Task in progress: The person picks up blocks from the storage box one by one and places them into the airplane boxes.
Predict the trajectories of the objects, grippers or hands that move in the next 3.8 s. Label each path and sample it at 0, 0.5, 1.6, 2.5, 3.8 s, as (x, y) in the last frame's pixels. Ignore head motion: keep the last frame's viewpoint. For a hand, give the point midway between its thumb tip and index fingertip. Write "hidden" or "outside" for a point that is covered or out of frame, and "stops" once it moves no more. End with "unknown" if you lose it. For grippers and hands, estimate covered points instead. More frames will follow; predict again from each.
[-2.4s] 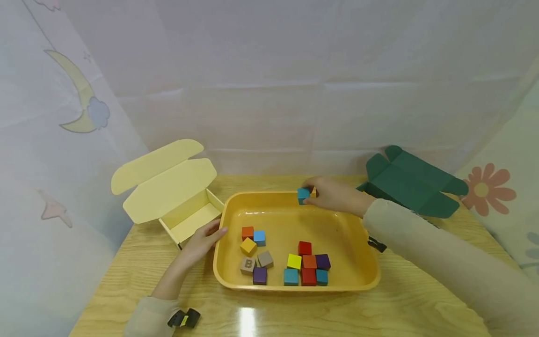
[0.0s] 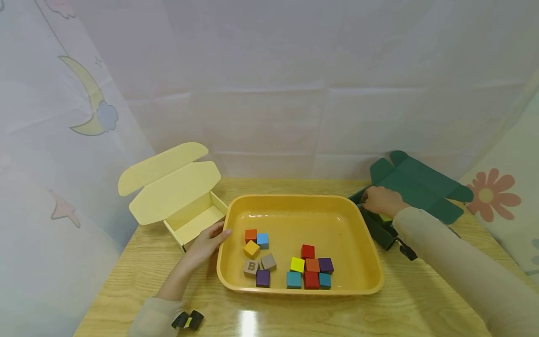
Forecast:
red block: (308, 252) (308, 252) (308, 252) (308, 249) (314, 234)
right hand: (368, 205) (370, 195) (330, 234) (310, 256) (317, 238)

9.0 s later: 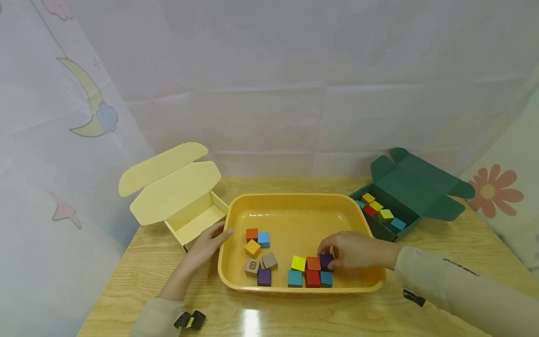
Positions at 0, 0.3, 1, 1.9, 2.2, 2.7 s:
purple block: (326, 262) (328, 254) (359, 226) (388, 213) (385, 215) hidden
right hand: (329, 265) (331, 256) (364, 226) (391, 213) (387, 215) unknown

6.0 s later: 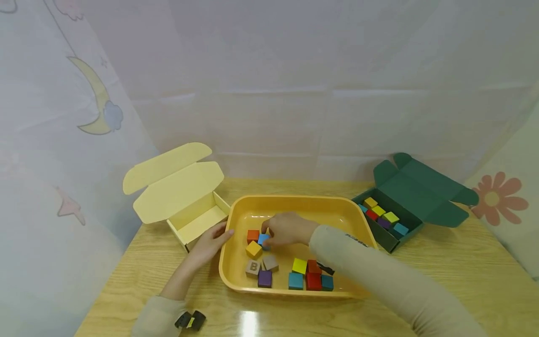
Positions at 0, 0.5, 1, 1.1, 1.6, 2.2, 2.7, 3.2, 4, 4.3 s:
light blue block: (264, 241) (264, 240) (265, 238) (265, 238) (280, 238) (310, 225) (343, 224) (380, 218) (396, 228) (395, 227)
right hand: (268, 243) (268, 245) (268, 243) (269, 242) (284, 242) (315, 231) (348, 228) (384, 222) (399, 229) (400, 231)

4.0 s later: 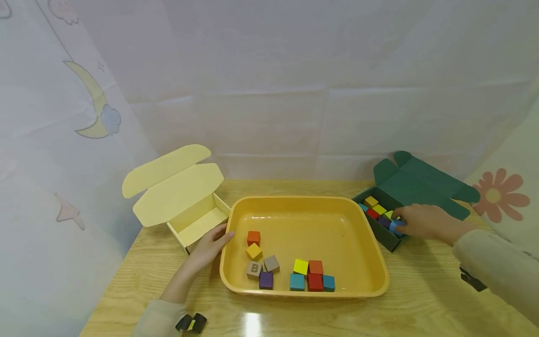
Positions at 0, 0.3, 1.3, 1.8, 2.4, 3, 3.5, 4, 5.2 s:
orange block: (316, 267) (316, 267) (316, 267) (316, 267) (316, 267) (316, 267) (316, 267) (315, 265) (333, 239)
right hand: (400, 228) (401, 230) (403, 227) (389, 219) (359, 228) (336, 254) (320, 267) (315, 272) (335, 240)

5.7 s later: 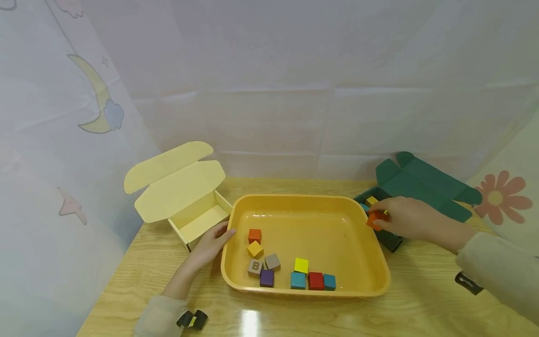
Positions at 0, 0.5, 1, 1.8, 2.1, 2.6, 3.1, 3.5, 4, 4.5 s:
orange block: (376, 221) (394, 222) (392, 226) (392, 228) (394, 228) hidden hidden hidden hidden hidden
right hand: (377, 221) (397, 219) (390, 224) (394, 224) (395, 227) (389, 225) (381, 211) (380, 215) (376, 227) (373, 230)

